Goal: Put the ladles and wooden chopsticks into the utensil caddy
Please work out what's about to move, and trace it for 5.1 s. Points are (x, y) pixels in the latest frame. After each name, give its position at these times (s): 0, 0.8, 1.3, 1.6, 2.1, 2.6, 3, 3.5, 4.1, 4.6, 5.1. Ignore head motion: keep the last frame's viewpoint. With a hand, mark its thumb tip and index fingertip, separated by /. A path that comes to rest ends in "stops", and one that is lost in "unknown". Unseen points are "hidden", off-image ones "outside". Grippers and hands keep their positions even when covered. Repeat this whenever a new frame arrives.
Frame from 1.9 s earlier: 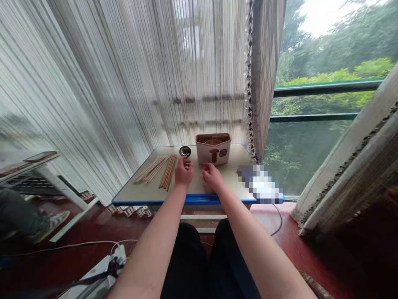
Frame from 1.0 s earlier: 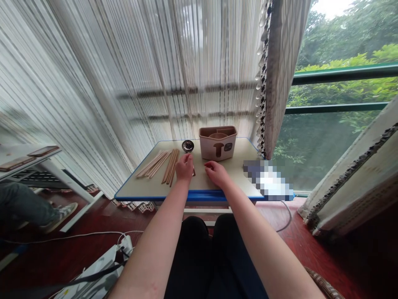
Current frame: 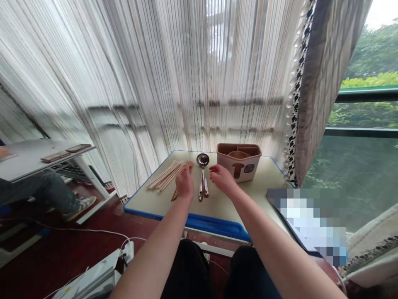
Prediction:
steel slotted ladle: (203, 173) (203, 173) (203, 173) (202, 169) (202, 167) (201, 166) (198, 163) (196, 162) (193, 163) (195, 160) (194, 154)
right hand: (211, 173)/(208, 171) (203, 168)/(201, 167) (203, 177)/(204, 173) (205, 177)/(204, 174) (206, 176)/(206, 178) (205, 175)/(204, 177) (204, 175)/(203, 176) (202, 176)/(201, 172) (199, 174)/(198, 174) (200, 171)/(199, 170) (198, 171)/(197, 169)

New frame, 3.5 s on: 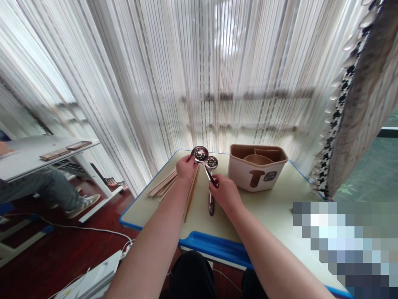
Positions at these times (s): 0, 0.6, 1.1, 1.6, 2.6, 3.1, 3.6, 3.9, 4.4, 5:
steel slotted ladle: (207, 169) (205, 172) (206, 168) (205, 165) (220, 150) (289, 117) (311, 102) (305, 111) (295, 128) (304, 134)
left hand: (196, 156)/(196, 155) (193, 152)/(192, 151) (195, 152)/(193, 150) (187, 147)/(190, 147) (207, 129)/(211, 129) (287, 89)/(282, 89) (335, 81)/(311, 72) (316, 107)/(301, 93) (294, 129)/(294, 129) (302, 142)/(310, 137)
right hand: (212, 184)/(211, 178) (209, 182)/(208, 180) (210, 179)/(208, 176) (209, 178)/(207, 175) (225, 173)/(220, 173) (280, 150)/(267, 148) (290, 132)/(277, 132) (290, 136)/(278, 134) (355, 103)/(333, 106) (323, 121)/(316, 116)

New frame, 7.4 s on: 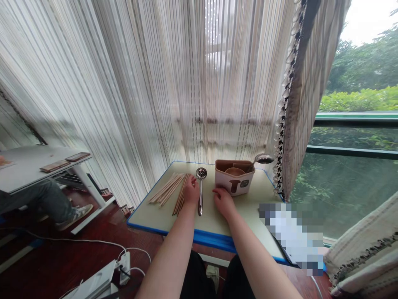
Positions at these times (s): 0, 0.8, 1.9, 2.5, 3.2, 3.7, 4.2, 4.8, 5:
steel slotted ladle: (201, 188) (202, 184) (198, 181) (200, 173) (212, 168) (222, 173) (243, 174) (271, 168) (274, 170)
left hand: (196, 181)/(195, 176) (201, 190)/(199, 190) (197, 188)/(197, 189) (200, 183)/(200, 181) (211, 182)/(210, 181) (218, 187)/(217, 185) (241, 192)/(240, 187) (259, 185)/(257, 181) (260, 175)/(259, 173)
right hand: (217, 195)/(212, 191) (214, 191)/(212, 192) (213, 192)/(211, 195) (214, 191)/(212, 189) (225, 163)/(227, 158) (232, 161)/(238, 155) (259, 152)/(265, 145) (304, 153)/(309, 149) (310, 154)/(314, 150)

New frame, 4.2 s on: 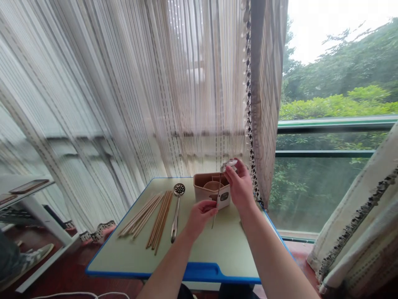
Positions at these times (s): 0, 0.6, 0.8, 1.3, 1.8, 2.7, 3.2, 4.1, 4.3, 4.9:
steel slotted ladle: (221, 170) (221, 170) (221, 170) (234, 171) (235, 171) (218, 168) (222, 167) (228, 166) (231, 166) (238, 166)
steel slotted ladle: (220, 189) (247, 179) (251, 182) (250, 179) (251, 178) (256, 154) (235, 167) (232, 166) (233, 166) (240, 166)
left hand: (218, 210)/(218, 203) (236, 199)/(234, 195) (235, 188)/(235, 186) (239, 172)/(236, 163) (243, 176)/(240, 167) (224, 166)/(219, 156) (227, 167)/(223, 156) (233, 168)/(229, 157) (236, 170)/(233, 159) (239, 170)/(239, 155)
right hand: (229, 168)/(235, 159) (269, 165)/(273, 159) (274, 165)/(278, 160) (265, 166)/(271, 160) (264, 167)/(271, 160) (275, 146)/(291, 137) (239, 165)/(246, 156) (236, 166)/(241, 157) (238, 167)/(242, 157) (242, 166)/(245, 157)

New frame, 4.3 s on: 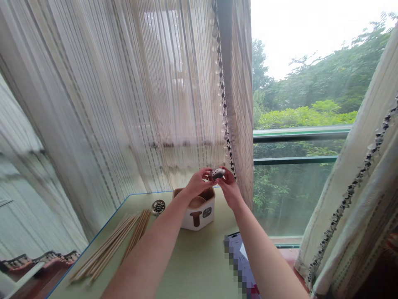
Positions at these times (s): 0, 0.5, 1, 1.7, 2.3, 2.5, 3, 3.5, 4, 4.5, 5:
steel slotted ladle: (211, 179) (219, 178) (217, 187) stops
steel slotted ladle: (213, 179) (221, 178) (217, 187) stops
steel slotted ladle: (158, 210) (158, 210) (158, 210) (158, 210) (136, 239) (138, 239) (128, 240) (115, 242) (113, 240) (116, 236) (109, 248)
left hand: (217, 183)/(213, 171) (220, 182)/(220, 166) (209, 186)/(207, 172) (151, 229)/(152, 221) (148, 238)/(152, 227) (150, 240)/(151, 226) (150, 234)/(148, 225) (140, 230)/(140, 223) (140, 230)/(140, 223) (144, 230)/(145, 223) (145, 234)/(148, 226)
right hand: (218, 179)/(222, 168) (223, 179)/(225, 168) (227, 185)/(227, 181) (204, 219)/(207, 212) (176, 228)/(176, 225) (176, 228)/(175, 226) (175, 229)/(175, 225) (175, 228)/(175, 226) (173, 229)/(173, 227) (166, 225)/(168, 219) (141, 203)/(156, 185)

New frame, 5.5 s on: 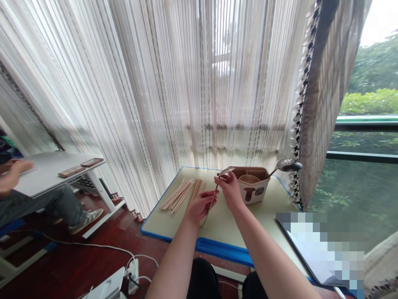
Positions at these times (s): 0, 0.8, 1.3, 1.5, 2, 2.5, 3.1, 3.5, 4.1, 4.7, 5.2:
steel slotted ladle: (275, 170) (275, 170) (275, 170) (275, 170) (275, 170) (273, 169) (261, 166) (265, 165) (267, 167) (271, 168) (274, 167)
steel slotted ladle: (276, 169) (276, 169) (276, 169) (276, 169) (276, 169) (274, 169) (262, 166) (266, 165) (268, 167) (272, 168) (274, 168)
steel slotted ladle: (216, 190) (222, 187) (230, 187) (241, 181) (302, 179) (325, 175) (302, 161) (280, 168) (271, 169) (279, 167) (283, 166)
left hand: (215, 198)/(214, 192) (222, 199)/(222, 194) (228, 200)/(227, 194) (239, 196)/(238, 191) (287, 196)/(282, 190) (276, 175)/(273, 172) (267, 170)/(264, 171) (271, 171)/(268, 172) (274, 171)/(269, 171) (274, 172)/(271, 174) (276, 171)/(273, 173)
right hand: (217, 178)/(222, 171) (225, 174)/(225, 174) (232, 173)/(231, 175) (249, 167)/(247, 169) (319, 168)/(312, 167) (346, 166)/(340, 165) (312, 156)/(308, 156) (279, 165)/(276, 168) (273, 168)/(270, 170) (287, 168)/(282, 165) (295, 163)/(288, 165)

